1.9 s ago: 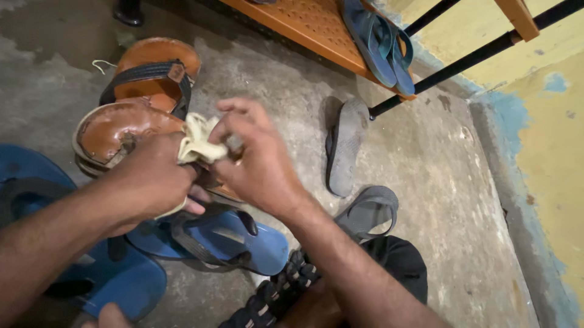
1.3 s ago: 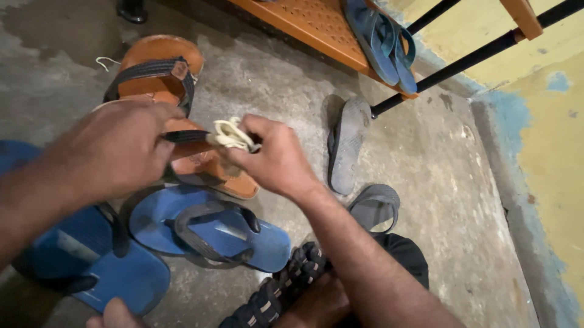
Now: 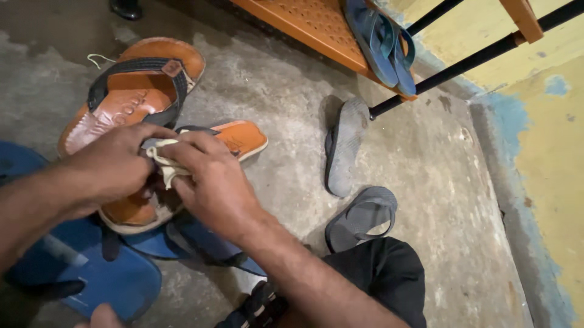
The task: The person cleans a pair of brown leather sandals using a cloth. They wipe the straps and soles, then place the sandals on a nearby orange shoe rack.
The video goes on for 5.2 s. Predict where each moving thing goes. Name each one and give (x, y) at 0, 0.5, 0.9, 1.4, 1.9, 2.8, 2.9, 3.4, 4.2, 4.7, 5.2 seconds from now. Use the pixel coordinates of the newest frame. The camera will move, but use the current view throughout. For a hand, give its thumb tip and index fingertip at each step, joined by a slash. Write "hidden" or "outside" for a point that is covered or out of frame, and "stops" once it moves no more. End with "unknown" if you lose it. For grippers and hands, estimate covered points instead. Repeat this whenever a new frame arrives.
brown leather sandal with black straps: (178, 178) (177, 177) (176, 179) (177, 176) (179, 173) (182, 167) (182, 167) (175, 177) (173, 179) (178, 173) (181, 157)
cream cleaning cloth: (166, 160) (173, 164) (229, 157) (245, 145) (193, 173) (122, 216) (112, 218) (245, 119) (169, 149) (190, 147) (257, 125)
left hand: (159, 164)/(176, 145) (164, 161)/(168, 139) (157, 169)/(169, 151) (155, 167)/(164, 151) (169, 167)/(166, 148) (156, 170)/(154, 152) (157, 168)/(157, 151) (158, 183)/(160, 141) (134, 203)/(127, 184) (136, 200)/(132, 182) (187, 181)/(180, 194)
right hand: (179, 179)/(166, 152) (188, 173)/(174, 156) (234, 160)/(229, 147) (250, 145)/(251, 136) (190, 198)/(183, 179) (129, 241)/(115, 225) (128, 241)/(106, 219) (248, 130)/(252, 110) (191, 159)/(186, 146) (198, 157)/(192, 144) (263, 129)/(263, 121)

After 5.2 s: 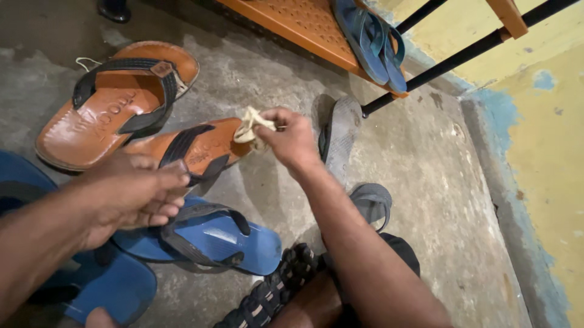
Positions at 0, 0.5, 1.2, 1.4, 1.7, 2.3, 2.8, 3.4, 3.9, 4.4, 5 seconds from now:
brown leather sandal with black straps: (178, 157) (186, 147) (179, 187) (166, 179) (159, 183) (152, 186) (153, 186) (111, 200) (115, 195) (116, 191) (112, 197)
cream cleaning cloth: (253, 126) (281, 99) (209, 191) (230, 174) (234, 141) (216, 140) (212, 141) (160, 143) (173, 136) stops
left hand: (184, 181)/(177, 194) (192, 130)/(159, 124) (202, 166)/(203, 132) (188, 191)/(161, 142) (161, 177)/(145, 156) (146, 175)/(128, 164) (150, 177)/(149, 165) (161, 224)/(162, 212) (166, 224)/(167, 221) (172, 220)/(174, 223) (169, 224)/(177, 224)
right hand: (259, 129)/(258, 121) (291, 97)/(289, 86) (215, 195)/(210, 177) (234, 176)/(231, 162) (239, 146)/(241, 132) (223, 152)/(218, 139) (213, 148)/(213, 138) (163, 149)/(150, 137) (181, 144)/(175, 139) (181, 148)/(169, 137) (187, 146)/(174, 134)

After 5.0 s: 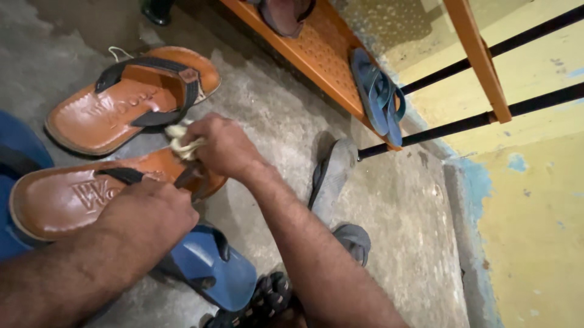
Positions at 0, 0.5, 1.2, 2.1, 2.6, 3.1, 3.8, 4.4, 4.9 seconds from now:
brown leather sandal with black straps: (114, 189) (109, 191) (113, 190) (117, 192) (116, 191) (114, 190) (118, 187) (152, 178) (163, 191)
cream cleaning cloth: (183, 141) (155, 150) (186, 143) (207, 146) (212, 156) (214, 153) (167, 143) (221, 155) (224, 157)
left hand: (162, 226)/(168, 228) (155, 226)/(161, 227) (148, 234)/(157, 229) (158, 231)/(165, 230) (157, 233)/(165, 232) (156, 232)/(165, 233) (161, 227)/(164, 231) (177, 202)/(165, 206) (173, 201)/(154, 192)
right hand: (196, 154)/(186, 141) (175, 159)/(160, 150) (188, 160)/(185, 148) (216, 173)/(211, 156) (218, 171)/(213, 153) (209, 175)/(214, 159) (168, 154)/(161, 137) (210, 183)/(212, 170) (210, 181)/(216, 169)

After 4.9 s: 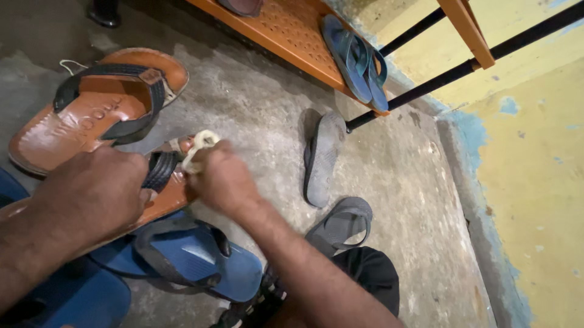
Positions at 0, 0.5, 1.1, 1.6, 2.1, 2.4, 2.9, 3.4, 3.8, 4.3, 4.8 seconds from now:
brown leather sandal with black straps: (137, 196) (137, 194) (187, 177) (182, 186) (157, 155) (183, 161) (163, 149) (163, 148) (161, 136) (161, 126) (187, 100)
cream cleaning cloth: (200, 150) (191, 153) (221, 120) (210, 148) (209, 128) (172, 140) (206, 141) (227, 144) (216, 126) (218, 131) (270, 105)
left hand: (149, 204)/(128, 198) (154, 197)/(131, 176) (165, 139)/(146, 130) (160, 181)/(156, 143) (165, 173)/(151, 166) (160, 173)/(164, 167) (162, 170)/(163, 161) (173, 173)/(175, 160) (171, 169)/(177, 154) (179, 163)/(183, 153) (194, 143)/(190, 143)
right hand: (190, 177)/(194, 164) (179, 195)/(179, 170) (226, 147)/(224, 133) (210, 183)/(211, 157) (213, 155)/(211, 133) (179, 176)/(174, 150) (208, 166)/(205, 149) (227, 162)/(218, 139) (221, 151)/(210, 133) (214, 160)/(203, 135) (270, 139)/(270, 94)

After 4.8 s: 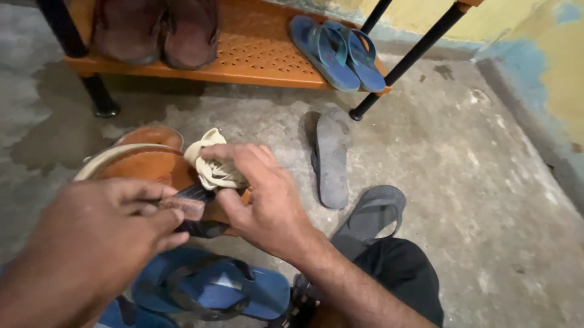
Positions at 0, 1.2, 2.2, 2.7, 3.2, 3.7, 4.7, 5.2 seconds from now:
brown leather sandal with black straps: (160, 178) (161, 183) (147, 146) (138, 156) (145, 157) (151, 160) (149, 158) (134, 161)
cream cleaning cloth: (214, 161) (201, 186) (201, 149) (204, 157) (214, 156) (217, 161) (212, 167) (209, 175)
left hand: (174, 211)/(178, 208) (176, 210)/(178, 204) (168, 176)/(173, 171) (162, 187)/(165, 182) (164, 186)/(170, 180) (168, 183)/(172, 184) (173, 181)/(168, 184) (154, 167)/(158, 171)
right hand: (228, 188)/(209, 154) (215, 205)/(205, 185) (209, 173)/(202, 132) (215, 180)/(214, 145) (221, 170)/(212, 150) (221, 175)/(215, 157) (220, 179)/(209, 161) (218, 189)/(210, 171)

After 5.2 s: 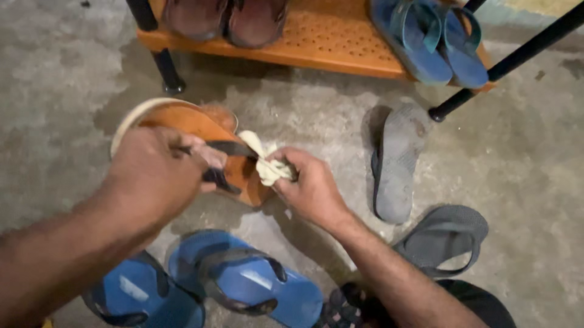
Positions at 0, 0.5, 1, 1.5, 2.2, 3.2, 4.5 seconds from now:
brown leather sandal with black straps: (196, 146) (205, 163) (207, 171) (205, 173) (208, 179) (203, 170) (201, 153)
cream cleaning cloth: (269, 164) (264, 173) (269, 171) (266, 178) (278, 184) (251, 215) (270, 200)
left hand: (214, 153)/(219, 158) (221, 172)/(229, 176) (225, 183)/(221, 181) (215, 186)/(216, 181) (217, 182)/(220, 185) (221, 183)/(224, 188) (196, 173)/(211, 170)
right hand: (277, 180)/(271, 160) (269, 187)/(265, 163) (280, 187)/(279, 171) (275, 195)/(279, 177) (281, 195)/(282, 175) (260, 213)/(250, 194) (277, 201)/(273, 187)

